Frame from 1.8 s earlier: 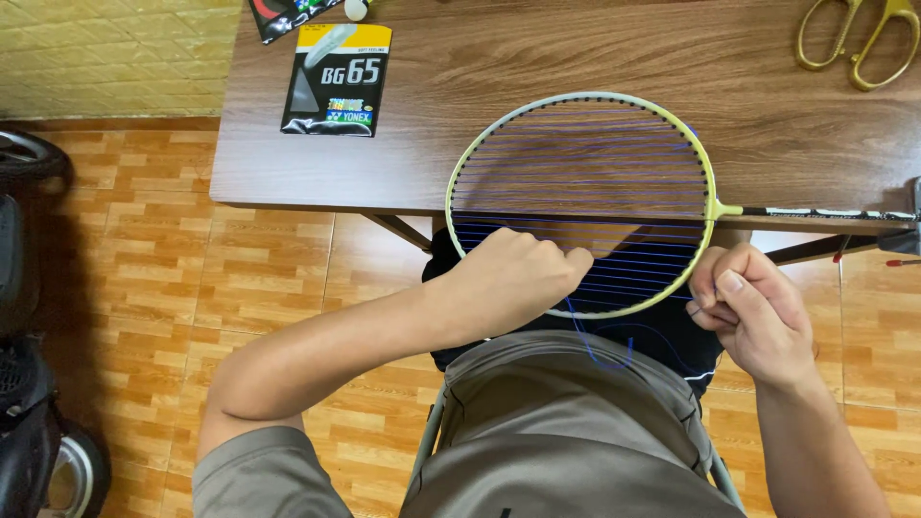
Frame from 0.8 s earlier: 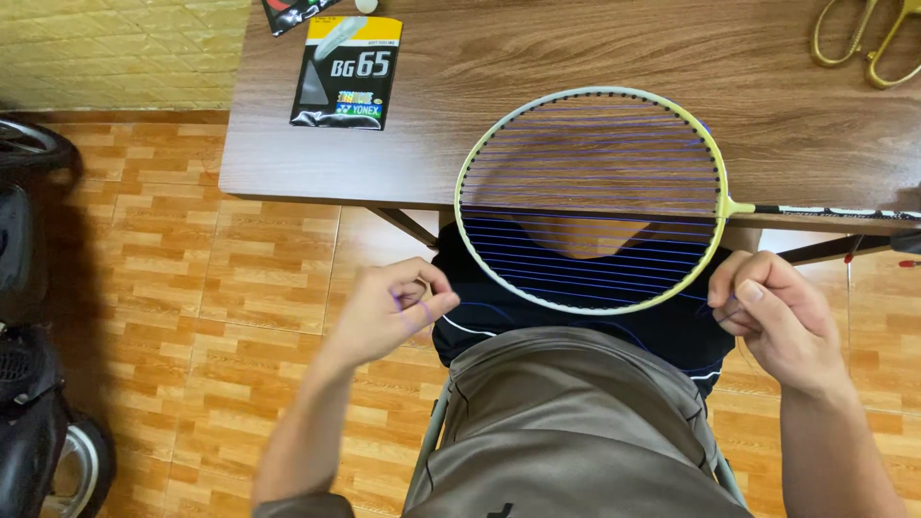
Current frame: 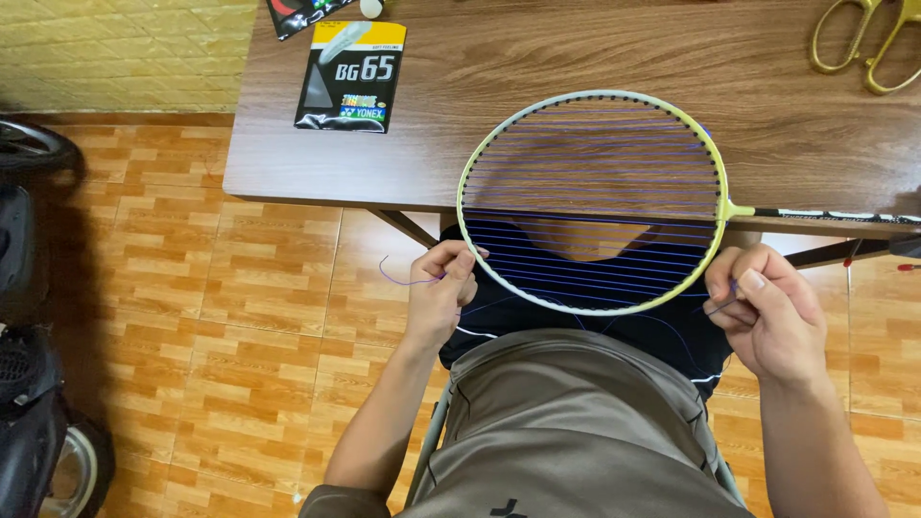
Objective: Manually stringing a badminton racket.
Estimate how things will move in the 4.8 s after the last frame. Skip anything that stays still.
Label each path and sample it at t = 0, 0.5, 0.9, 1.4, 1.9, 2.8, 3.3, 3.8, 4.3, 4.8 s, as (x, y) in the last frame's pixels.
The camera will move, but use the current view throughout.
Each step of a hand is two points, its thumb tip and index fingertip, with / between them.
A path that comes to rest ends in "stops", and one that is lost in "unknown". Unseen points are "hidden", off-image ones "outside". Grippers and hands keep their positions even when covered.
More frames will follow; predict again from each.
blue badminton string: (576, 302) (623, 284) (667, 284) (691, 296) (694, 301) (700, 305) (689, 296) (685, 287) stops
left hand: (467, 255)/(478, 259) (538, 392)/(526, 391) (631, 359)/(622, 369) (677, 375)/(666, 381) (689, 400)/(694, 367) (689, 362)/(691, 351) (666, 345)/(668, 335) (665, 351)/(665, 341) stops
right hand: (754, 273)/(747, 296) (789, 295)/(779, 301) (798, 335)/(818, 325) (687, 472)/(686, 450) (711, 402)/(703, 418) (703, 361)/(711, 353) (711, 299)/(722, 302) (702, 287)/(709, 291) (692, 293)/(704, 294) (695, 288)/(706, 294)

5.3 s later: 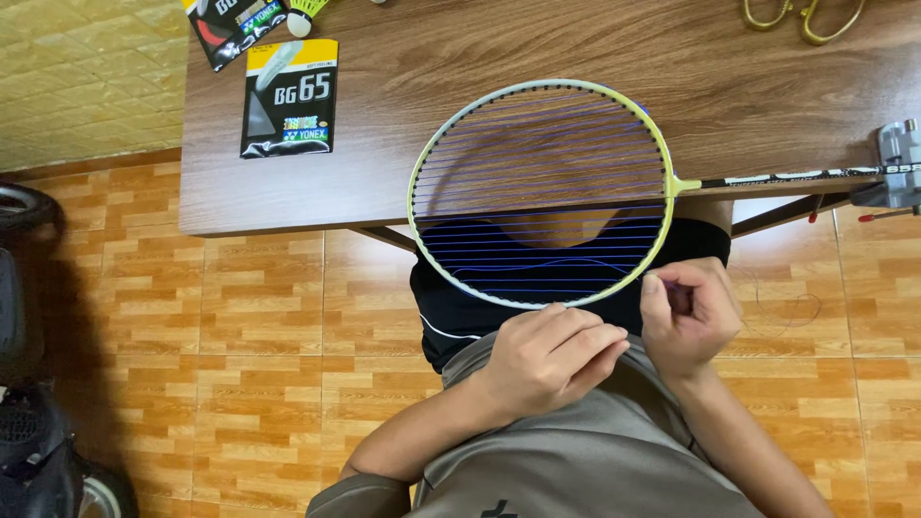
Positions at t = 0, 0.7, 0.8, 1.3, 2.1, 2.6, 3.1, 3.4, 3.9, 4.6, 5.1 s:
left hand: (621, 342)/(617, 333) (622, 341)/(619, 332) (621, 342)/(618, 333) (621, 345)/(618, 334) (612, 335)/(609, 323) (612, 318)/(603, 291) (618, 305)/(611, 266) (619, 304)/(613, 266) (616, 268)/(621, 257) (636, 275)/(630, 266) (632, 218)/(620, 200)
right hand: (649, 272)/(658, 278) (655, 269)/(662, 275) (654, 269)/(660, 276) (652, 269)/(660, 276) (645, 269)/(654, 277) (655, 276)/(663, 278) (652, 278)/(657, 276) (648, 273)/(655, 274) (656, 283)/(660, 279) (651, 282)/(660, 281) (679, 259)/(675, 229)

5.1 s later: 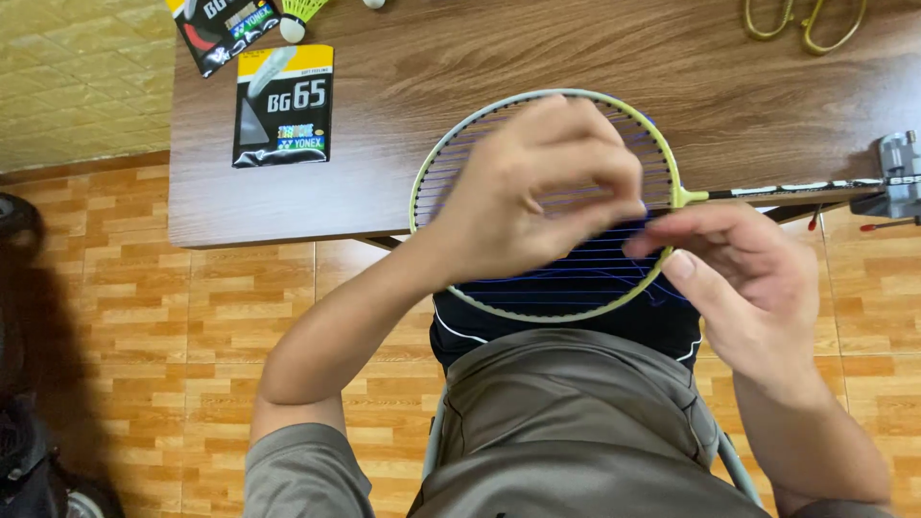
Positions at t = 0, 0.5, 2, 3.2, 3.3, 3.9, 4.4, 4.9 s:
blue badminton string: (640, 266) (633, 271) (626, 257) (629, 268) (629, 268) (623, 261) (633, 244) (644, 252)
left hand: (632, 220)/(619, 202) (597, 253)/(594, 243) (629, 85)/(612, 91) (592, 244)/(596, 227) (594, 244)/(601, 229) (612, 246)/(607, 240) (662, 117)/(658, 109) (592, 186)/(584, 169)
right hand: (678, 259)/(673, 229) (655, 275)/(664, 273) (696, 118)/(689, 112) (649, 294)/(658, 291) (646, 290)/(655, 288) (631, 274)/(641, 273) (705, 173)/(702, 130) (689, 220)/(700, 229)

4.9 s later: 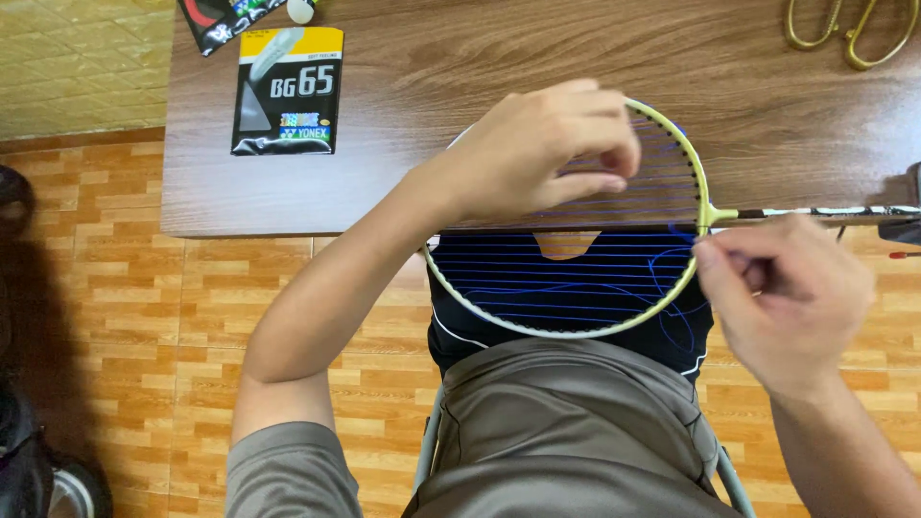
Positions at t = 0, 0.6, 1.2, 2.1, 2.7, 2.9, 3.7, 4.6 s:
blue badminton string: (665, 265) (643, 262) (654, 259) (655, 255) (643, 245) (639, 238) (653, 248) (643, 232)
left hand: (618, 194)/(611, 176) (608, 243)/(623, 230) (654, 194)/(647, 185) (612, 196)/(601, 183) (621, 224)/(630, 210) (639, 227)/(630, 216) (663, 102)/(667, 88) (609, 196)/(615, 180)
right hand: (716, 233)/(727, 244) (657, 261)/(663, 255) (694, 226)/(713, 194) (678, 243)/(686, 245) (652, 243)/(662, 242) (647, 244)/(656, 243) (750, 108)/(748, 119) (655, 225)/(662, 225)

